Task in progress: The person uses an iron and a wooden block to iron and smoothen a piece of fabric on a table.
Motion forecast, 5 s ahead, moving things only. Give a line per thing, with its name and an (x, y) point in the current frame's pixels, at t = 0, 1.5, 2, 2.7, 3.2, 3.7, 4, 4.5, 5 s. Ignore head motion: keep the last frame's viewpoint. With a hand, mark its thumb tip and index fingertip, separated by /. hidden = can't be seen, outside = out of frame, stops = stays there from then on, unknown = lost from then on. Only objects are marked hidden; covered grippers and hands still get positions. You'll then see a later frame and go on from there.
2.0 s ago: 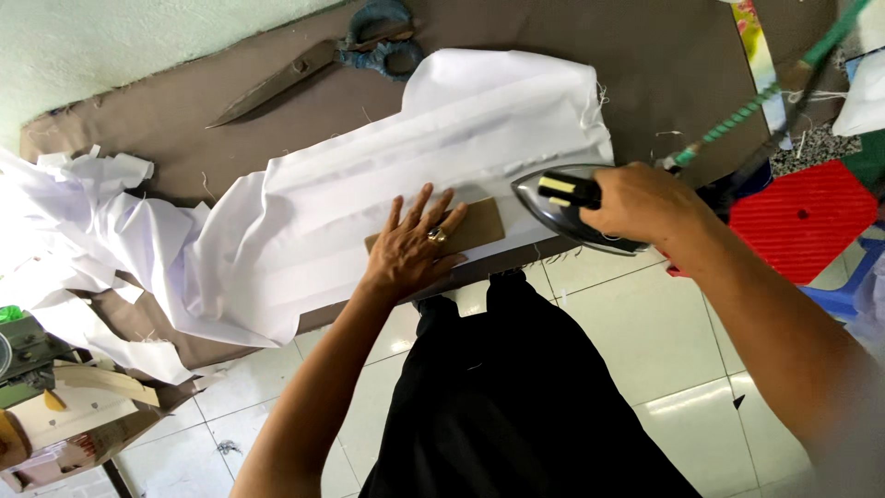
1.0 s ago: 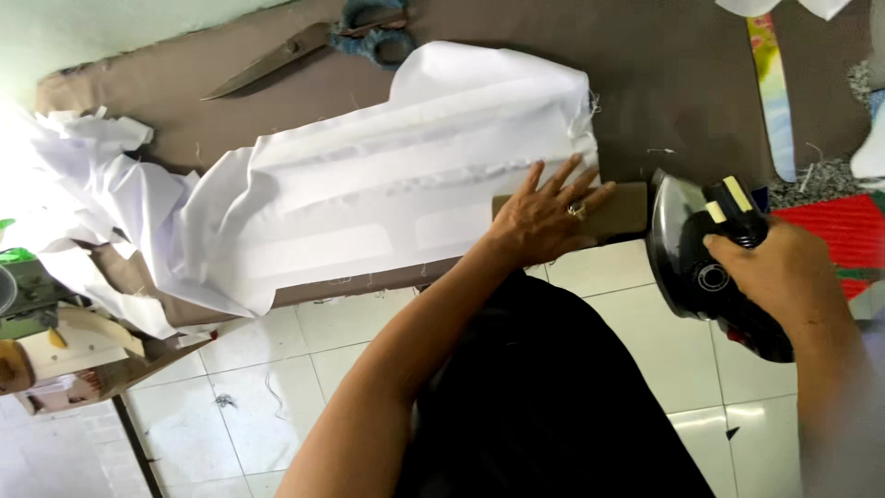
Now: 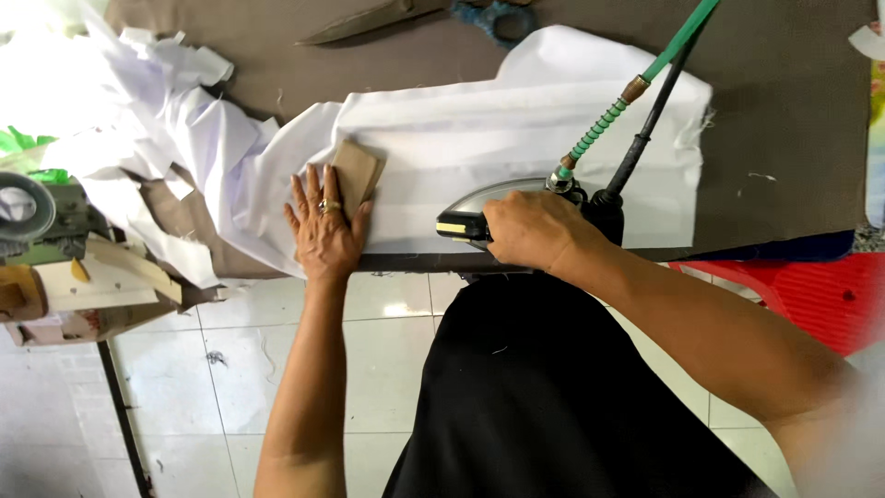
steam iron with black handle: (523, 214) (672, 229) (790, 42) (775, 13) stops
wooden block: (348, 187) (534, 226) (651, 221) (703, 216) (646, 224) (511, 248) (428, 250) (322, 247) (416, 241)
left hand: (370, 209)/(328, 171) (556, 257)/(573, 198) (670, 252)/(688, 195) (721, 251)/(742, 189) (480, 375)/(459, 376) (528, 394)/(517, 391) (467, 390)/(461, 390) (497, 432)/(496, 434) (481, 390)/(477, 392)
right hand: (487, 239)/(502, 230) (673, 230)/(703, 236) (793, 64)/(820, 68) (816, 114)/(806, 101) (623, 264)/(586, 228) (490, 283)/(450, 252) (408, 285)/(369, 254) (308, 283)/(266, 246) (400, 279)/(360, 243)

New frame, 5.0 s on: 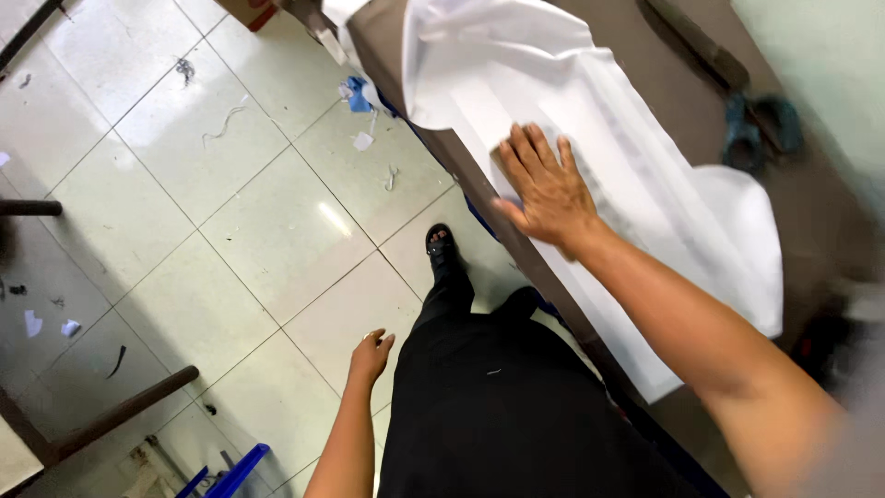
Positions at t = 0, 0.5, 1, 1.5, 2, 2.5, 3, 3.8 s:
wooden block: (536, 191) (675, 354) (701, 369) (700, 366) (555, 180) (486, 64) (653, 250) (781, 431)
white fabric piece: (602, 180) (602, 180) (602, 180) (602, 180) (602, 180) (602, 180) (602, 180) (592, 208)
left hand: (393, 334)/(383, 331) (452, 333)/(440, 324) (453, 335)/(444, 333) (443, 333)/(435, 335) (386, 344)/(381, 340) (310, 132)/(307, 127) (519, 152)/(547, 122) (442, 65)/(441, 37)
right hand: (489, 199)/(501, 142) (597, 348)/(614, 294) (612, 359)/(632, 307) (616, 367)/(638, 313) (483, 198)/(500, 134) (416, 106)/(430, 40) (559, 255)/(597, 220) (733, 404)/(786, 417)

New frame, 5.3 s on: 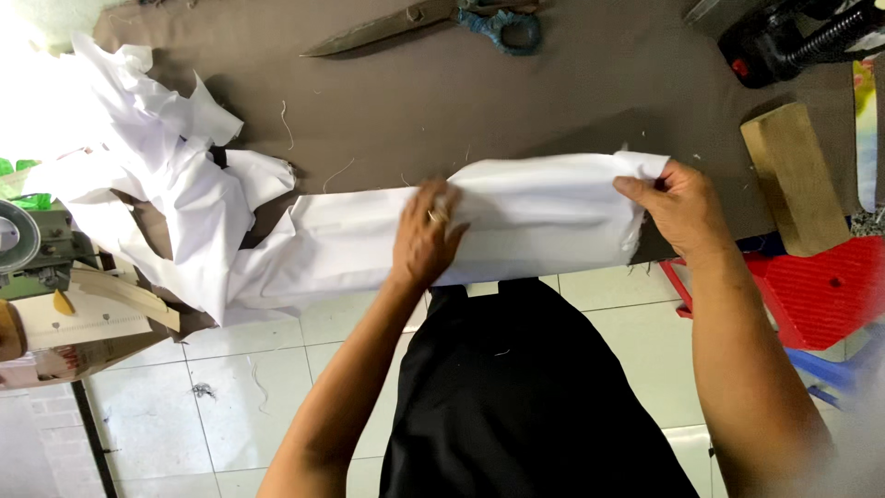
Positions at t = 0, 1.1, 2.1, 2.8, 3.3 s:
white fabric piece: (449, 232) (462, 241) (413, 86) (416, 145) (408, 176)
left hand: (470, 223)/(464, 200) (479, 232)/(471, 205) (60, 122)/(79, 136) (212, 224)/(222, 219) (264, 276)/(256, 254)
right hand: (616, 184)/(628, 175) (642, 178)/(650, 171) (756, 7)/(780, 44) (612, 190)/(619, 172) (604, 230)/(609, 231)

